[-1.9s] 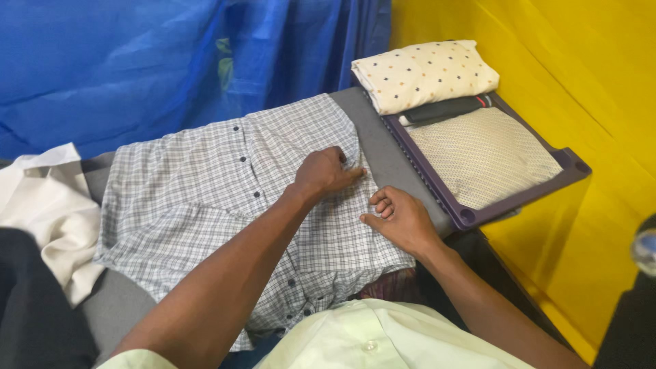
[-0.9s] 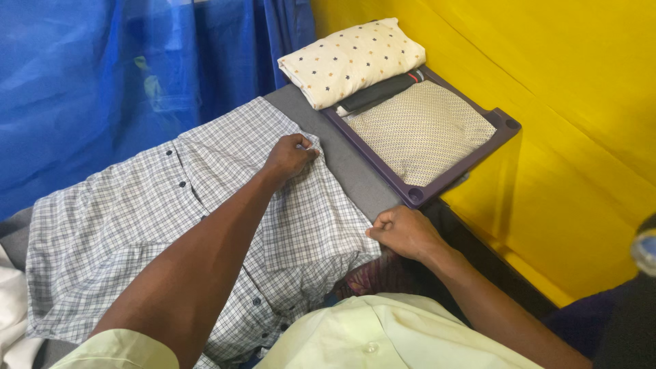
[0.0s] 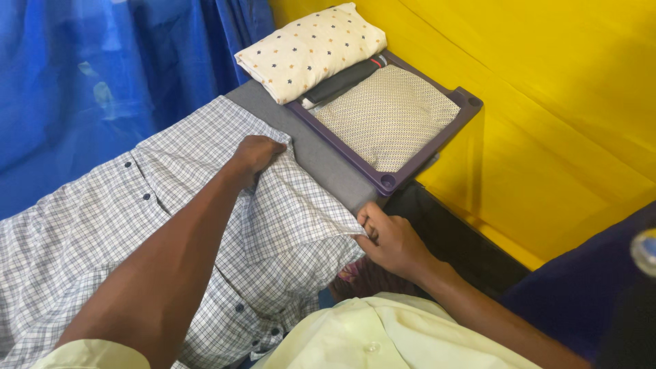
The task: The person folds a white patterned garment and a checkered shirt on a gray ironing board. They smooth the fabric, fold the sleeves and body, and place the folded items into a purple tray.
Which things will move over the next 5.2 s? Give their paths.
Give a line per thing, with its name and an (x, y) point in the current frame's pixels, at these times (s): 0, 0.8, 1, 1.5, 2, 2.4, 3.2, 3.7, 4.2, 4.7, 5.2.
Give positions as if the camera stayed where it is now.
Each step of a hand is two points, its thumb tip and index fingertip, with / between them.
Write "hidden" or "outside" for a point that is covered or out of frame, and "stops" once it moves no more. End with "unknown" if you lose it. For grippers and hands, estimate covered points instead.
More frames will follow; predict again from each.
gray and white checkered shirt: (179, 234) (178, 230) (178, 230) (179, 234) (178, 236) (176, 235) (181, 241) (188, 251) (181, 263) (180, 255) (198, 246)
left hand: (282, 147)/(280, 152) (284, 156)/(283, 153) (291, 159)/(278, 159) (280, 162)/(270, 165) (271, 182)/(262, 174) (260, 185)/(251, 185) (290, 147)/(287, 159) (187, 203)/(153, 190) (123, 219)/(82, 217) (68, 238)/(41, 227) outside
right hand: (355, 238)/(362, 224) (358, 254)/(368, 250) (352, 262)/(367, 241) (360, 241)/(357, 231) (317, 255)/(310, 226) (326, 254)/(330, 243) (313, 225)/(311, 207) (231, 203)/(223, 168) (195, 172)/(199, 139) (184, 163)/(194, 136) (216, 112)/(229, 112)

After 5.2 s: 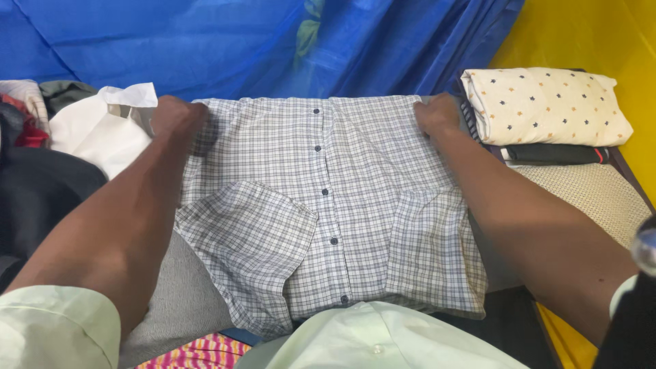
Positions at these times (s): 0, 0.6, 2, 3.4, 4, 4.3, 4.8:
left hand: (199, 111)/(185, 114) (176, 96)/(189, 83) (237, 123)/(207, 104) (170, 216)/(170, 212) (185, 216)/(186, 227) (188, 231)/(193, 224) (197, 229)/(196, 230)
right hand: (416, 104)/(424, 108) (420, 86)/(431, 87) (366, 123)/(385, 100) (271, 200)/(272, 193) (256, 202)/(265, 179) (250, 292)/(276, 283) (273, 320)/(275, 302)

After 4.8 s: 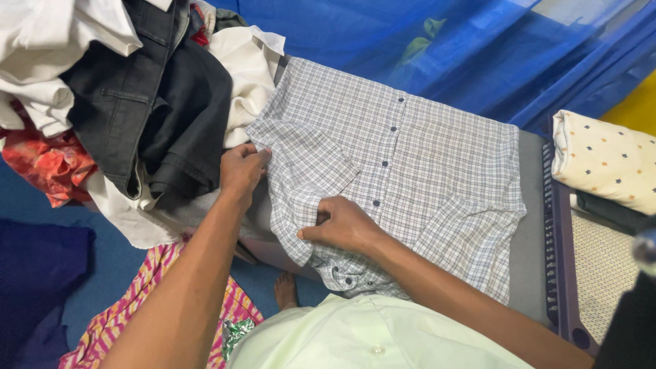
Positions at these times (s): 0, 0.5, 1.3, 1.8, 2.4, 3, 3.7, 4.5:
left hand: (269, 151)/(267, 154) (265, 148)/(264, 154) (264, 148)/(260, 155) (266, 146)/(260, 153) (268, 168)/(264, 157) (267, 143)/(262, 152) (263, 138)/(261, 146) (274, 200)/(262, 202)
right hand: (298, 235)/(304, 227) (282, 254)/(286, 256) (273, 273)/(284, 289) (283, 220)/(278, 216) (306, 170)/(311, 152) (309, 132)/(325, 122) (298, 127)/(308, 126) (314, 146)/(305, 144)

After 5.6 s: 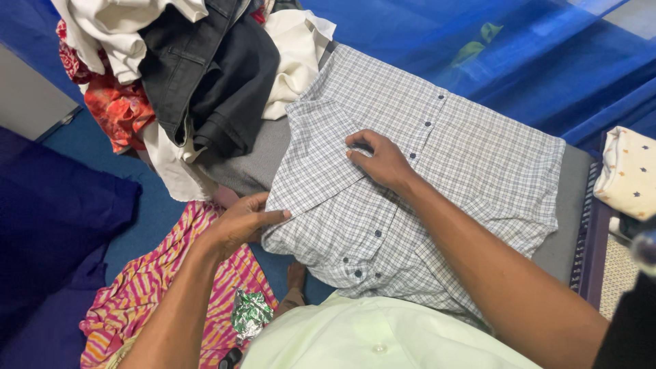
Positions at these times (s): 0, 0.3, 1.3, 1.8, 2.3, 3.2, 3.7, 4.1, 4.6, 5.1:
left hand: (286, 216)/(289, 207) (284, 243)/(290, 223) (259, 225)/(254, 217) (257, 220)/(250, 214) (269, 213)/(276, 208) (284, 218)/(285, 220) (291, 212)/(285, 206) (297, 207)/(295, 197) (294, 239)/(292, 244) (287, 243)/(284, 244)
right hand: (348, 155)/(349, 144) (348, 156)/(349, 145) (348, 181)/(347, 168) (346, 176)/(344, 167) (298, 122)/(299, 103) (304, 98)/(304, 93) (300, 140)/(316, 116) (281, 190)/(301, 199) (323, 193)/(317, 198) (384, 208)/(375, 205)

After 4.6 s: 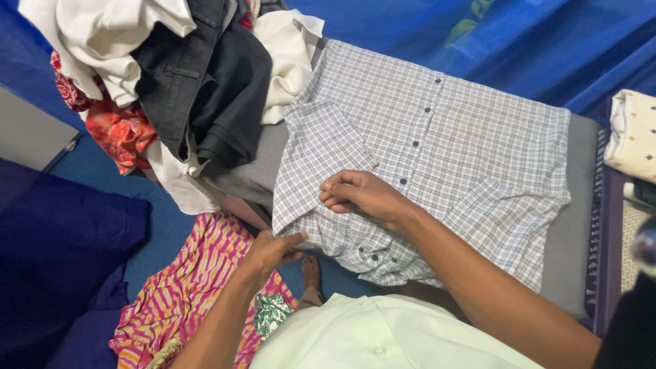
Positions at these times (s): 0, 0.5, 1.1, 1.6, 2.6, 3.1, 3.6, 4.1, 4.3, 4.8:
gray and white checkered shirt: (408, 169) (403, 172) (418, 185) (416, 184) (436, 168) (437, 168) (435, 167) (440, 169) (441, 167) (446, 172)
left hand: (304, 235)/(303, 240) (298, 239)/(295, 241) (328, 251)/(318, 261) (499, 209)/(492, 204) (582, 209)/(569, 198) (540, 198)/(525, 186) (560, 214)/(552, 190) (557, 204)/(550, 181) (513, 202)/(514, 168) (534, 168)/(523, 147)
right hand: (328, 186)/(322, 191) (389, 193)/(381, 192) (509, 229)/(528, 208) (499, 299)/(553, 283) (556, 331)/(572, 343) (544, 326)/(571, 326) (540, 326)/(583, 324) (542, 313)/(569, 317) (524, 306)/(550, 296) (502, 309)/(551, 299)

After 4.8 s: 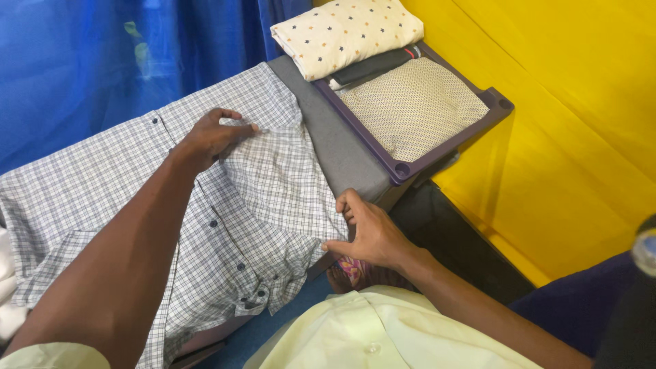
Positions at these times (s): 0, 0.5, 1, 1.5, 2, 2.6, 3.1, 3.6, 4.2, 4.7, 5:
gray and white checkered shirt: (200, 197) (194, 200) (197, 201) (197, 202) (195, 196) (189, 195) (192, 197) (185, 213) (189, 216) stops
left hand: (256, 133)/(241, 120) (230, 151)/(225, 144) (217, 157)/(200, 145) (230, 168)/(204, 166) (297, 130)/(288, 127) (308, 124)/(306, 116) (276, 117)/(268, 106) (283, 183)/(265, 151) (270, 169)/(262, 140) (271, 157)/(267, 150) (258, 145)/(263, 143)
right hand: (326, 247)/(339, 209) (333, 245)/(342, 212) (317, 261)/(321, 248) (320, 240)/(333, 213) (342, 230)/(352, 230) (350, 239)/(352, 224) (346, 239)/(362, 220) (291, 196)/(282, 158) (289, 166)/(280, 141) (286, 181)/(285, 151) (290, 181)/(288, 154)

